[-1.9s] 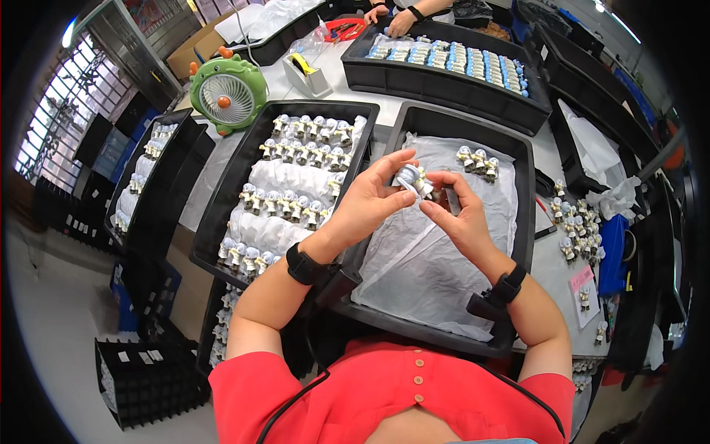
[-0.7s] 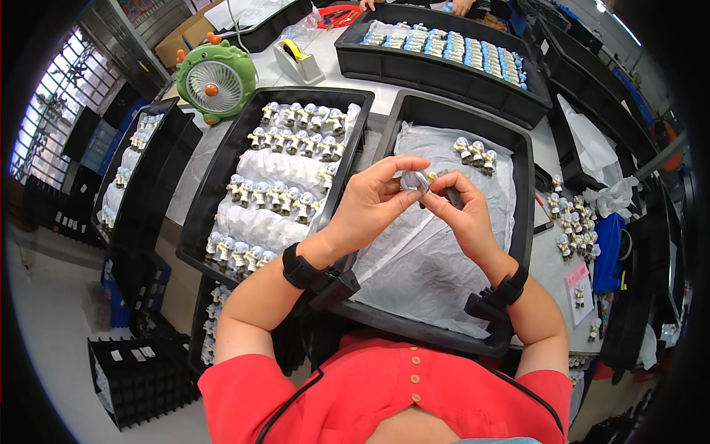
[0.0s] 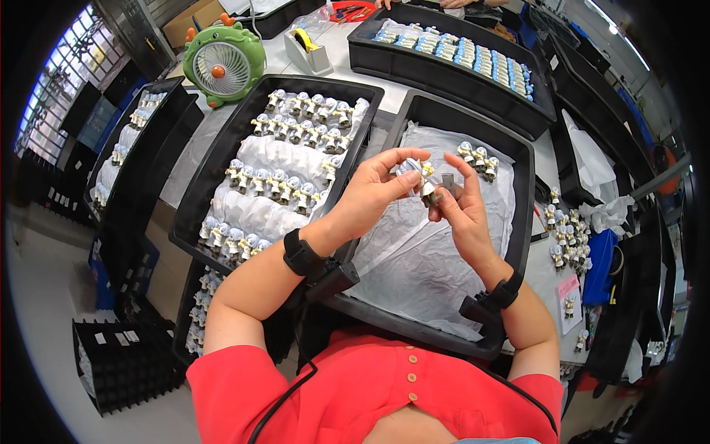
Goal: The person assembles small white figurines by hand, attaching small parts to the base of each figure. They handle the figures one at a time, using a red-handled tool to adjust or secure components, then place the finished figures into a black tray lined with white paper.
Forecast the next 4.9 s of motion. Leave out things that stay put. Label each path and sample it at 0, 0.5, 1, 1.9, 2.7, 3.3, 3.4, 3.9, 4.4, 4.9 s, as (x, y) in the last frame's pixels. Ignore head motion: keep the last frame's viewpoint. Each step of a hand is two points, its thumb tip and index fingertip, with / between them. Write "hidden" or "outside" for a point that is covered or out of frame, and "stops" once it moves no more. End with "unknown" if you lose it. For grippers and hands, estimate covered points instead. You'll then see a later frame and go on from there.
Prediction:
small white figurine: (420, 181) (412, 180) (418, 189) (423, 192) stops
left hand: (417, 176)/(425, 157) (413, 168)/(421, 156) (422, 174)/(430, 167) (427, 180)/(435, 172) (430, 181)/(437, 174) stops
right hand: (441, 189)/(436, 173) (445, 184)/(428, 187) (453, 184)/(442, 177) (435, 206)/(435, 200) (436, 207)/(439, 204) (433, 211)/(438, 208) stops

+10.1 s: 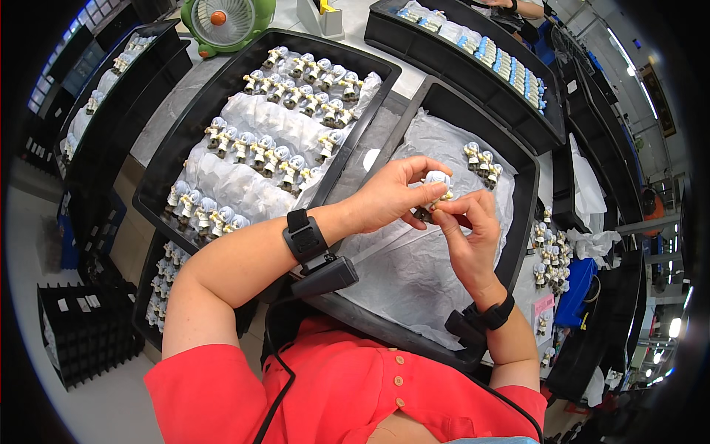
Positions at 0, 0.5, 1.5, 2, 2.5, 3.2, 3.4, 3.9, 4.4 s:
small white figurine: (435, 192) (435, 193) (435, 193) (435, 192) (429, 181) (428, 188) (433, 188) (430, 214) (421, 209)
small flat red tool: hidden hidden hidden hidden hidden (446, 191) (449, 186) (443, 188) (478, 203)
left hand: (447, 186)/(450, 175) (447, 187)/(450, 175) (447, 185)/(450, 174) (447, 183)/(450, 172) (440, 173)/(440, 161) (422, 163)/(431, 169) (424, 165)/(438, 173) (433, 209)/(440, 207) (417, 199)/(430, 185)
right hand: (436, 213)/(441, 210) (436, 213)/(441, 210) (437, 213)/(441, 210) (443, 210)/(446, 206) (452, 203)/(455, 199) (460, 193)/(458, 189) (462, 190)/(461, 186) (457, 193)/(456, 188) (466, 192)/(468, 185)

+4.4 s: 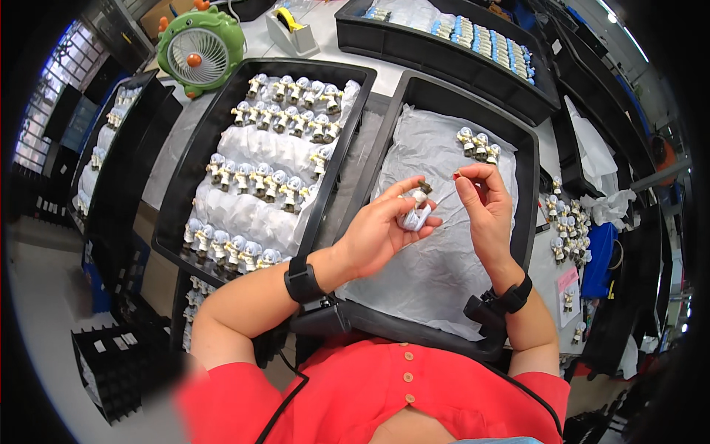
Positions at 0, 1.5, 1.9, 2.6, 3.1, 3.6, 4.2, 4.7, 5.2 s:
small flat red tool: (476, 190) (444, 229) stops
slim black craft knife: (543, 229) (543, 229) (543, 229) (517, 181) (450, 215) (433, 206) (434, 208) stops
left hand: (410, 199)/(423, 182) (412, 199)/(427, 185) (411, 195)/(425, 183) (424, 215)/(424, 184) (426, 215)/(425, 194) (420, 206)/(418, 188) stops
right hand: (458, 182)/(459, 175) (463, 176)/(463, 171) (547, 214)/(548, 206) (518, 198)/(513, 176) (450, 228)/(441, 193) (441, 218)/(425, 183) stops

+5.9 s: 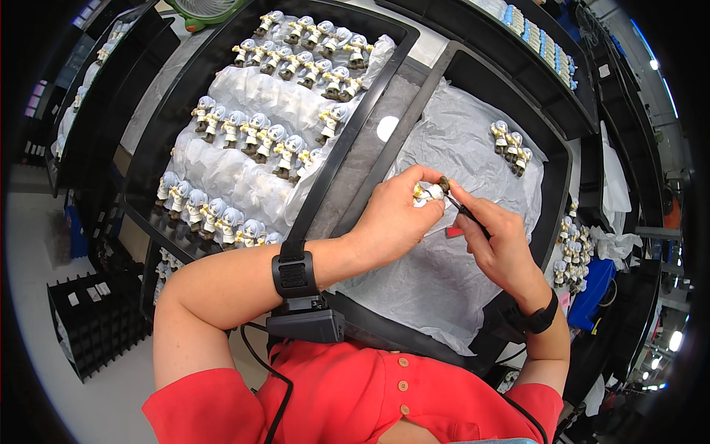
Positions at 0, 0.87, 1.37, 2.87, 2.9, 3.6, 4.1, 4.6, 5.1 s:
small white figurine: (428, 192) (428, 192) (428, 191) (436, 168) (437, 168) (426, 171) (427, 177) stops
slim black craft knife: (466, 213) (466, 214) (466, 213) (504, 216) (502, 213) (464, 209) (460, 210) stops
left hand: (443, 204)/(441, 182) (443, 202)/(440, 182) (441, 204)/(440, 183) (453, 190)/(447, 154) (452, 189)/(446, 152) (438, 193)/(434, 146) (438, 198)/(433, 153) stops
right hand: (462, 224)/(454, 184) (461, 223)/(453, 183) (460, 225)/(453, 182) (505, 184)/(511, 144) (501, 180)/(505, 142) (453, 210)/(455, 168) (448, 210)/(452, 173) stops

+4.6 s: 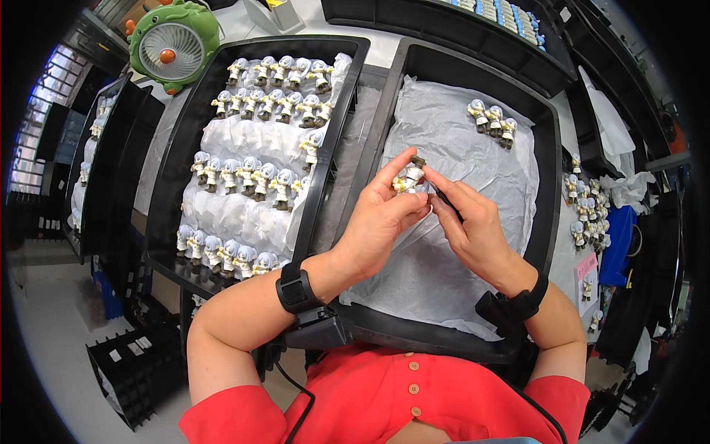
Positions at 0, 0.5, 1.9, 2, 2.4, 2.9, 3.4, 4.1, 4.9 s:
slim black craft knife: (447, 202) (448, 202) (447, 203) (448, 203) (448, 203) (448, 203) (446, 188) (451, 188) (441, 191)

